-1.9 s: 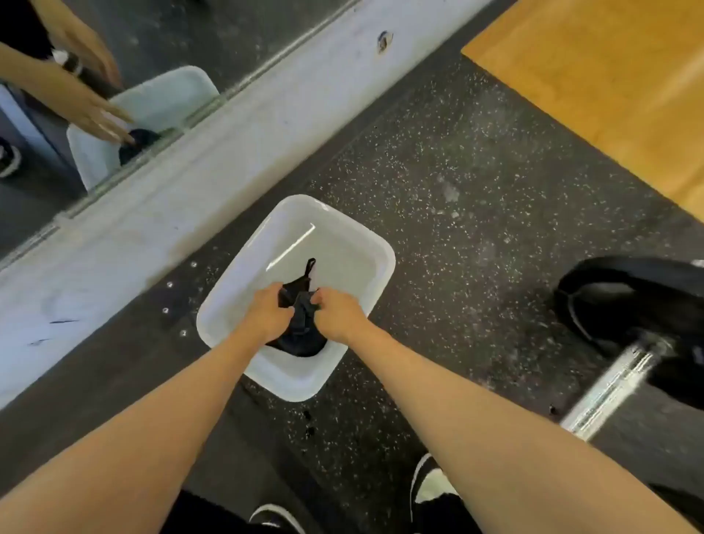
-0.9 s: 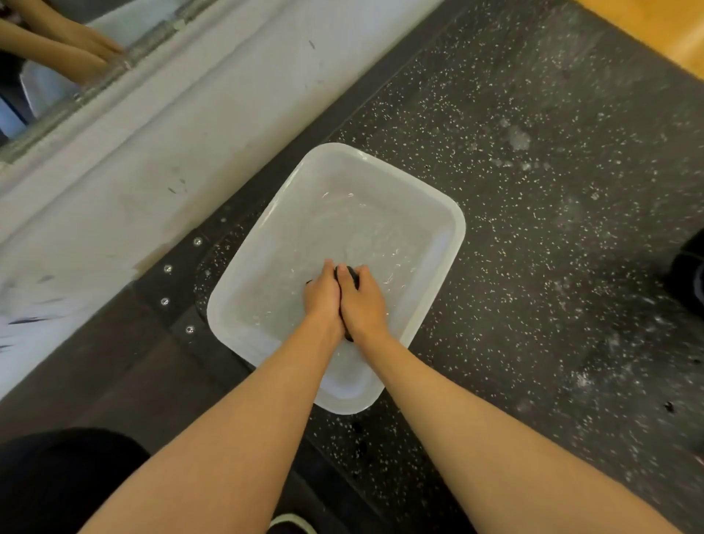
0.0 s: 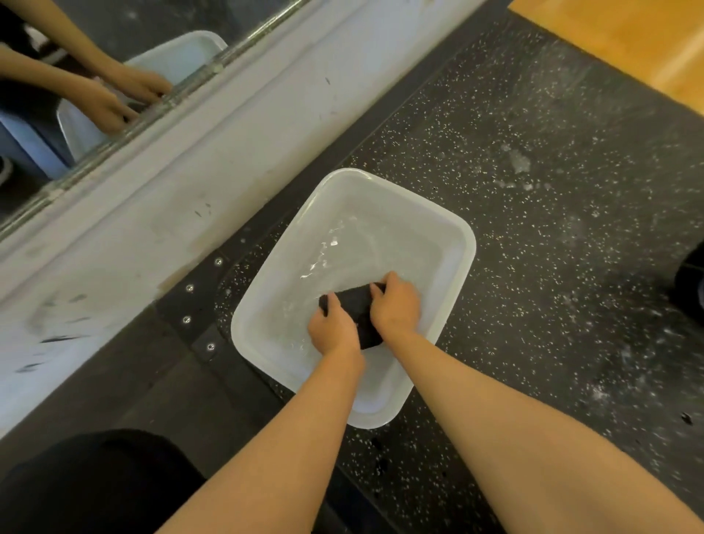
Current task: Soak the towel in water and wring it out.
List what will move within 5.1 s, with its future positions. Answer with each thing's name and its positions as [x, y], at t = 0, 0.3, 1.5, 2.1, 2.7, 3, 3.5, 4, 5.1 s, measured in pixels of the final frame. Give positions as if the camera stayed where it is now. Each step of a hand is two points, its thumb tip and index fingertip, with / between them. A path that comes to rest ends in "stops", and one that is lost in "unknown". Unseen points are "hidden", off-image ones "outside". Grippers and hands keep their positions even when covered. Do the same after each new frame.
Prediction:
green and dark gray towel: [356, 312] [353, 329] [350, 312] [365, 284] [382, 294] [379, 283] [389, 287] [381, 301] [374, 280]
left hand: [332, 298]/[342, 303] [342, 291]/[363, 301] [338, 308]/[355, 310] [366, 268]/[377, 260] [372, 295]/[371, 287] [378, 326]/[385, 312] [367, 288]/[370, 295] [360, 329]/[369, 304] [352, 321]/[363, 300]
right hand: [377, 282]/[378, 292] [345, 291]/[351, 313] [354, 288]/[360, 297] [374, 313]/[350, 235] [382, 302]/[382, 302] [385, 319]/[371, 262] [389, 301]/[396, 305] [389, 304]/[377, 281] [389, 300]/[365, 252]

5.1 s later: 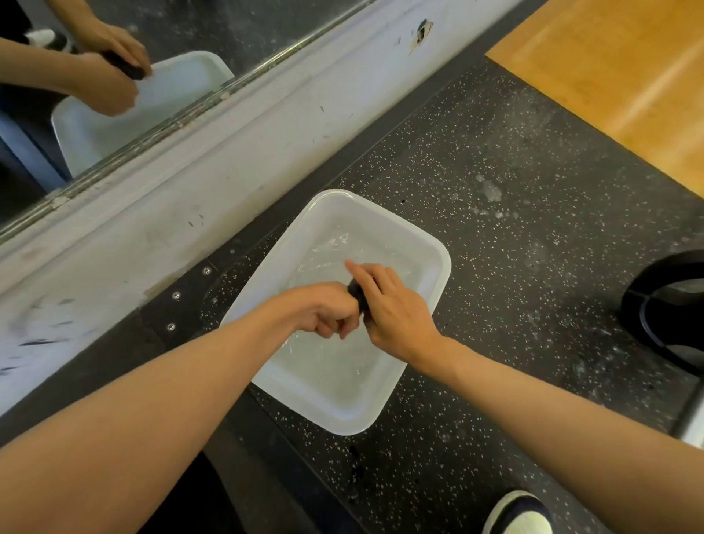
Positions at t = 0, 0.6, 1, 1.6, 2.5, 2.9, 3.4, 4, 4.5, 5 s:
green and dark gray towel: [357, 294] [355, 287] [354, 283] [372, 270] [377, 237] [395, 254] [383, 252] [374, 246] [372, 232] [375, 227]
left hand: [336, 332]/[347, 313] [344, 302]/[347, 305] [347, 305]/[337, 279] [360, 267]/[363, 261] [305, 233]/[310, 230] [388, 254]/[389, 241] [370, 220]/[387, 194] [329, 234]/[352, 226] [303, 194]/[311, 195] [327, 209]/[325, 207]
right hand: [371, 314]/[350, 268] [371, 321]/[373, 326] [366, 284]/[362, 271] [380, 266]/[382, 270] [423, 227]/[427, 237] [396, 214]/[407, 227] [417, 205]/[360, 240] [413, 225]/[401, 220] [431, 206]/[431, 198] [432, 204]/[430, 205]

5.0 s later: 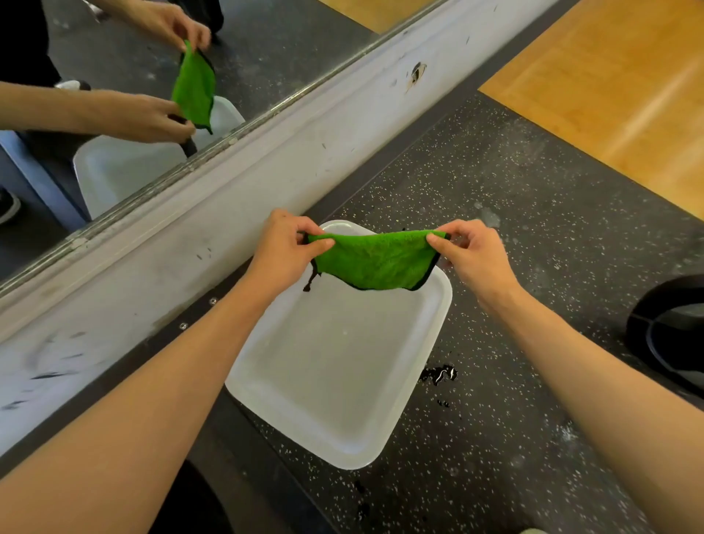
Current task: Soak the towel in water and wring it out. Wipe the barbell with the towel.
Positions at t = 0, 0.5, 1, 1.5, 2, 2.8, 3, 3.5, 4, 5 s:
green and dark gray towel: [375, 259] [407, 271] [426, 235] outside hidden hidden hidden outside outside outside
left hand: [328, 242]/[327, 240] [399, 258]/[405, 257] [410, 223]/[439, 204] outside unknown
right hand: [429, 236]/[427, 237] [410, 204]/[423, 209] [425, 243]/[426, 212] outside unknown

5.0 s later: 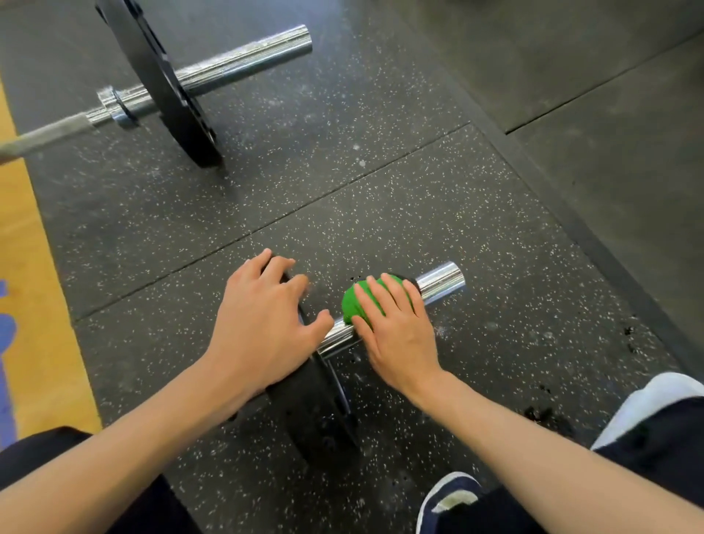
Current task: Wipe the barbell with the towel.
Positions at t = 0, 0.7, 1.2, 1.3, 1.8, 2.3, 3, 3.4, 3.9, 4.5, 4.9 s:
green and dark gray towel: [371, 299] [416, 271] [420, 276] [417, 277] [440, 261] [425, 255] [427, 274] [413, 289] [424, 278] [413, 292] [398, 286]
left hand: [327, 311]/[303, 301] [329, 313]/[301, 311] [325, 309]/[296, 292] [323, 304]/[289, 276] [322, 306]/[296, 286] [321, 302]/[294, 285] [326, 304]/[299, 283] [322, 301]/[298, 280] [314, 295]/[293, 283] [315, 291]/[293, 284] [314, 290]/[294, 291]
right hand: [360, 313]/[363, 291] [422, 267]/[422, 262] [427, 280]/[425, 264] [428, 271]/[423, 272] [447, 268]/[449, 253] [435, 255]/[428, 262] [418, 275]/[424, 265] [410, 296]/[404, 268] [420, 283]/[416, 262] [411, 301]/[406, 270] [403, 274]/[409, 301]

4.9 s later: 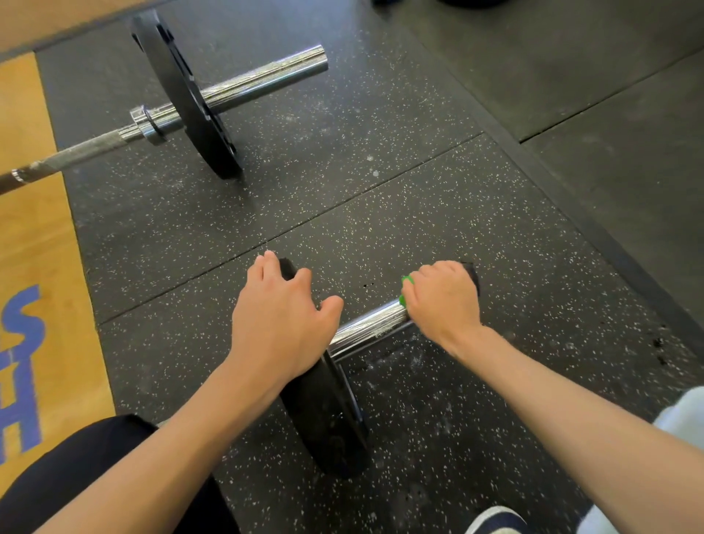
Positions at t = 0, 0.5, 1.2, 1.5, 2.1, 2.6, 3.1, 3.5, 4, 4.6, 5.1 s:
green and dark gray towel: [410, 291] [388, 299] [362, 317] [394, 314] [385, 309] [385, 296] [420, 300] [367, 317] [367, 298] [356, 314] [440, 277]
right hand: [414, 278]/[422, 306] [395, 287]/[407, 316] [377, 310]/[378, 323] [341, 312]/[340, 326] [353, 311]/[354, 313] [391, 287]/[393, 307] [417, 306]/[409, 281] [369, 314]/[369, 301] [370, 291]/[383, 322] [363, 295]/[369, 316] [445, 271]/[440, 256]

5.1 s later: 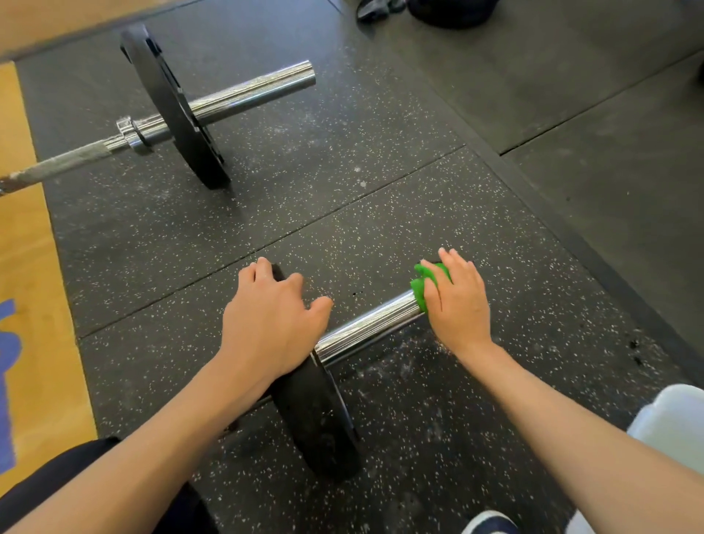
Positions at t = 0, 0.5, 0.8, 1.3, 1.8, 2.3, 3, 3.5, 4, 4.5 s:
green and dark gray towel: [428, 284] [440, 267] [444, 269] [396, 310] [345, 325] hidden hidden [417, 293] [371, 331] hidden
right hand: [432, 278]/[427, 264] [451, 263]/[439, 271] [441, 283]/[456, 261] [401, 312]/[395, 290] [340, 328]/[343, 322] [333, 309]/[352, 327] [352, 299]/[376, 314] [424, 283]/[423, 284] [374, 343]/[364, 305] [322, 322]/[325, 330]

